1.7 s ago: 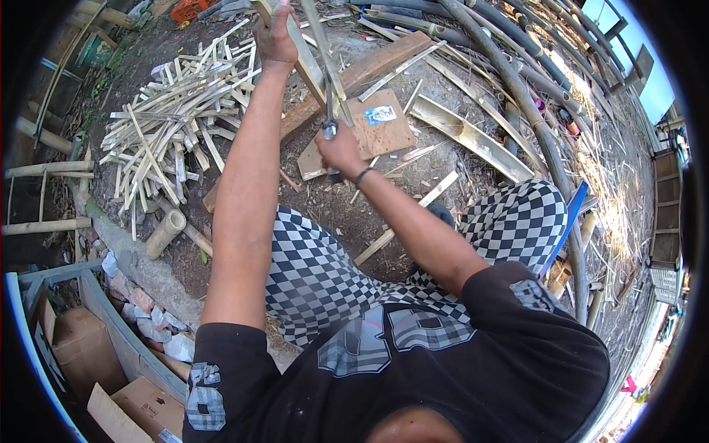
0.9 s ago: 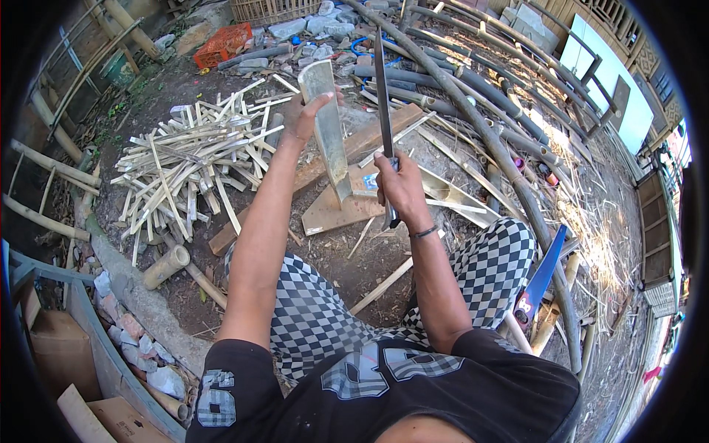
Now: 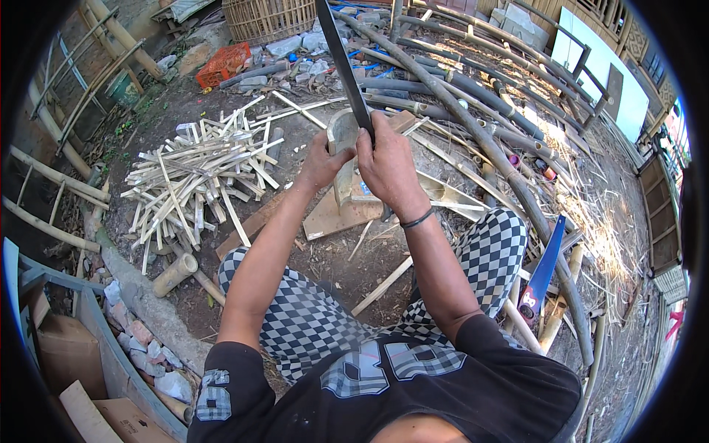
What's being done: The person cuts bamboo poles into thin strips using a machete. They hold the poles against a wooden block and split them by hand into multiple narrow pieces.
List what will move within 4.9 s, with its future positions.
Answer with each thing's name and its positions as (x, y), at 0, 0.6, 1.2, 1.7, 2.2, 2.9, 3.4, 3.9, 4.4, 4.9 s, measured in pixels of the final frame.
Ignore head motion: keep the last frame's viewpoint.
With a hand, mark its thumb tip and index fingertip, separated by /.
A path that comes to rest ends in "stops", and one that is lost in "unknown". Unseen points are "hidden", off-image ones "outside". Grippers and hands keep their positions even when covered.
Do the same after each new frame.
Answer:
machete: (346, 75) (332, 77) (337, 72) (336, 75) (321, 70) (321, 76) (356, 104) (347, 94) (343, 161) (343, 157)
half-round bamboo section: (343, 155) (333, 151) (333, 149) (335, 150) (333, 145) (331, 141) (340, 146) (333, 148) stops
left hand: (354, 147)/(352, 129) (347, 137)/(347, 126) (347, 139)/(346, 129) (349, 141)/(346, 129) (348, 138)/(335, 127) (346, 166)/(341, 160) (346, 91)/(329, 55) (340, 82)/(354, 66) (314, 87)/(339, 62) (330, 70)/(337, 56)
right hand: (365, 130)/(370, 123) (343, 144)/(354, 131) (350, 136)/(357, 128) (351, 137)/(357, 127) (342, 120)/(355, 115) (344, 114)/(351, 108) (352, 119)/(359, 121) (354, 111)/(357, 112) (336, 178)/(347, 185) (357, 178)/(363, 183)

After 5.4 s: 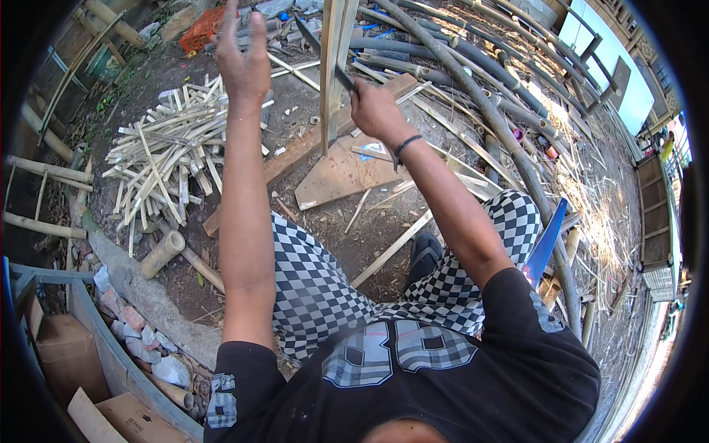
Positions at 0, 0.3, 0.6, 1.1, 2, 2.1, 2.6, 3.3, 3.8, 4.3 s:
machete: (336, 71) (334, 117) (318, 89) (338, 165) (345, 178) (344, 166) (349, 36) (341, 25) (339, 25) (335, 30)
half-round bamboo section: (331, 72) (332, 97) (307, 68) (296, 109) (302, 115) (300, 113) (311, 116) (331, 121) (331, 108) (331, 96)
thin bamboo strip: hidden hidden hidden (342, 96) (411, 107) (413, 131) (458, 141) stops
left hand: (263, 9)/outside (195, 42)/(183, 30) (200, 41)/(189, 35) (263, 39)/(256, 15) (286, 47)/(266, 13) (294, 51)/(272, 21) (331, 99)/(327, 77) (346, 104)/(341, 100) (353, 116)/(342, 91) (352, 129)/(345, 120)
right hand: (353, 91)/(356, 88) (350, 142)/(353, 139) (334, 115)/(339, 113) (349, 181)/(353, 181) (353, 198)/(356, 201) (351, 188)/(352, 195) (364, 100)/(366, 99) (360, 91)/(365, 87) (356, 75)/(365, 74) (352, 69)/(360, 68)

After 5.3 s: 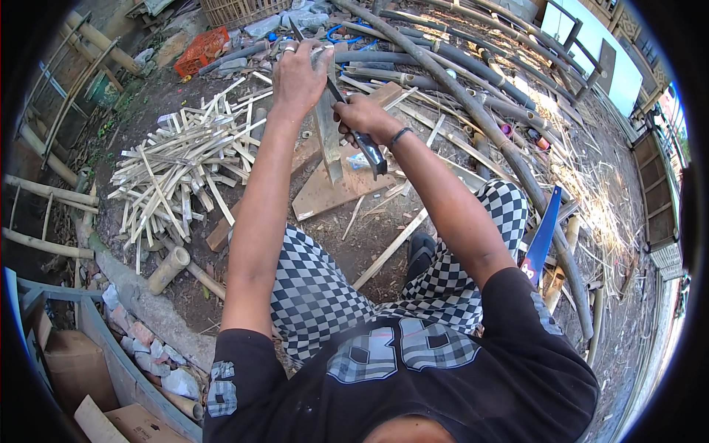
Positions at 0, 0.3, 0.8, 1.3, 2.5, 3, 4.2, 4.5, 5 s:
machete: (333, 89) (351, 77) (356, 69) (327, 143) (337, 150) (351, 193) (352, 98) (329, 40) (314, 49)
half-round bamboo section: (328, 120) (338, 119) (340, 118) (309, 121) (311, 122) (313, 129) (302, 129) (321, 133) (327, 136)
thin bamboo strip: hidden hidden hidden (314, 90) (314, 95) (330, 104) (384, 89) stops
left hand: (329, 50)/(311, 41) (348, 37)/(343, 35) (353, 35)/(346, 34) (295, 46)/(286, 40) (297, 52)/(288, 48) (308, 60)/(301, 57) (315, 99)/(303, 84) (330, 105)/(331, 101) (335, 113)/(334, 109)
right hand: (334, 104)/(339, 120) (355, 91)/(371, 102) (369, 79)/(381, 90) (331, 152)/(337, 159) (343, 170)/(348, 169) (358, 208)/(363, 204) (346, 146)/(347, 158) (348, 95)/(347, 98) (340, 105)/(344, 110)

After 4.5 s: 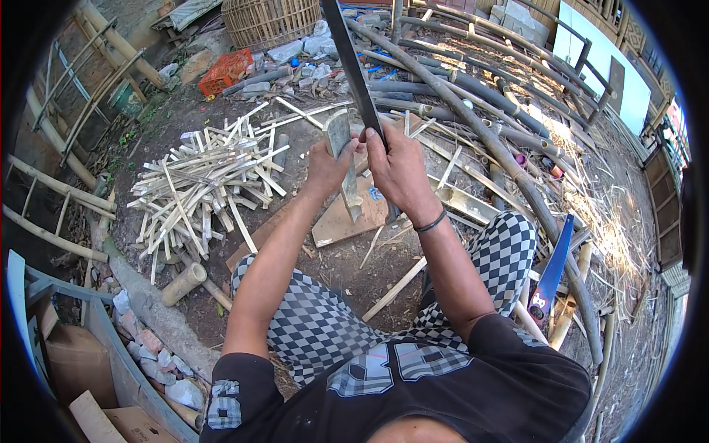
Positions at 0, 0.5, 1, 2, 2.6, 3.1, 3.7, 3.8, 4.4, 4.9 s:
machete: (354, 75) (340, 83) (345, 78) (359, 110) (378, 103) (404, 97) (358, 171) (362, 176) (350, 178) (370, 174)
half-round bamboo section: (345, 164) (350, 167) (350, 153) (355, 146) (366, 151) (378, 141) (341, 144) (342, 144) stops
left hand: (354, 138)/(355, 134) (358, 146)/(358, 141) (360, 156)/(357, 151) (356, 105)/(338, 108) (376, 78)/(363, 80) (406, 77)/(388, 74) (329, 75)/(321, 71) (333, 81)/(327, 74) (345, 74)/(339, 72) (349, 80)/(348, 78)
right hand: (373, 131)/(371, 133) (364, 140)/(368, 145) (366, 125)/(375, 122) (368, 128)/(371, 141) (388, 115)/(397, 122) (419, 101)/(416, 92) (364, 179)/(368, 175) (361, 187)/(369, 178) (333, 193)/(345, 189) (389, 190)/(388, 181)

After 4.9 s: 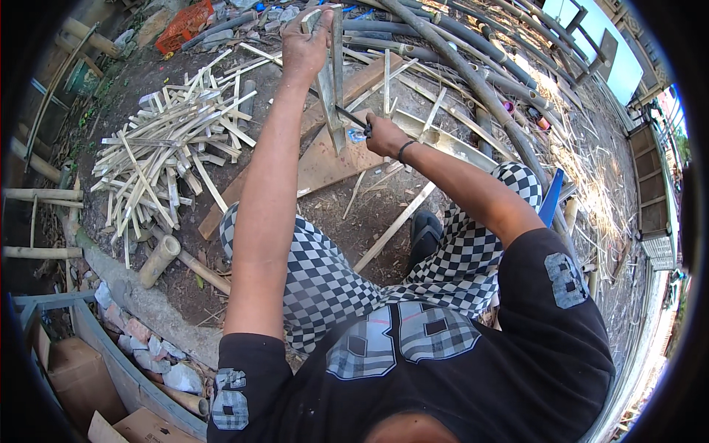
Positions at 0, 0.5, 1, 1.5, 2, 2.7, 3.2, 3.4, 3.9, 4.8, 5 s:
machete: (350, 116) (345, 117) (365, 124) (350, 153) (347, 112) (378, 16) (365, 19) (351, 26) (332, 21) (329, 67) (334, 53)
half-round bamboo section: (327, 86) (318, 82) (339, 95) (322, 87) (308, 100) (345, 112) (348, 114) (334, 115) (314, 82) (327, 104) (331, 105)
thin bamboo strip: (338, 64) (323, 62) (404, 87) (379, 129) (444, 94) stops
left hand: (331, 11)/(329, 9) (321, 10)/(320, 12) (366, 20)/(367, 13) (337, 14)/(340, 13) (319, 40)/(314, 36) (356, 96)/(344, 90) (362, 103)/(354, 95) (342, 115)/(342, 107) (341, 102)/(333, 93) (329, 77)/(304, 84) (338, 33)/(308, 47)
right hand: (371, 133)/(370, 123) (362, 140)/(361, 136) (409, 123)/(406, 118) (362, 180)/(363, 170) (354, 157)/(361, 149) (384, 91)/(393, 80) (383, 100)/(394, 87) (368, 106)/(382, 90) (342, 91)/(357, 77) (336, 110)/(344, 114) (349, 85)/(361, 94)

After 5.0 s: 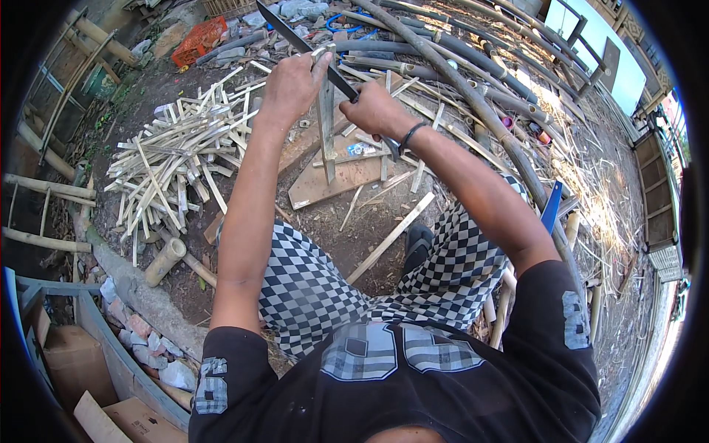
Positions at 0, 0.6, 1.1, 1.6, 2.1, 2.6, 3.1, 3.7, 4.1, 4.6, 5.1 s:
machete: (330, 72) (359, 124) (338, 131) (371, 114) (342, 115) (363, 132) (357, 81) (368, 74) (348, 117) (344, 152) (350, 154)
half-round bamboo section: (326, 120) (353, 110) (326, 118) (347, 99) (341, 92) (405, 137) (401, 62) (392, 43) (348, 82) (328, 108) (333, 113)
left hand: (331, 54)/(306, 67) (368, 38)/(345, 45) (330, 34)/(317, 32) (318, 54)/(305, 54) (325, 46)/(285, 24) (240, 50)/(233, 55) (335, 113)/(309, 96) (360, 130)/(336, 104) (352, 52)/(315, 28) (325, 55)/(318, 54) (339, 55)/(329, 56)
right hand: (342, 101)/(356, 110) (366, 143)/(377, 141) (348, 151)/(361, 159) (391, 126)/(396, 121) (353, 134)/(358, 128) (372, 166)/(378, 165) (369, 98)/(373, 111) (374, 116)/(383, 100) (348, 144)/(359, 127) (345, 169)/(352, 158) (359, 170)/(362, 166)

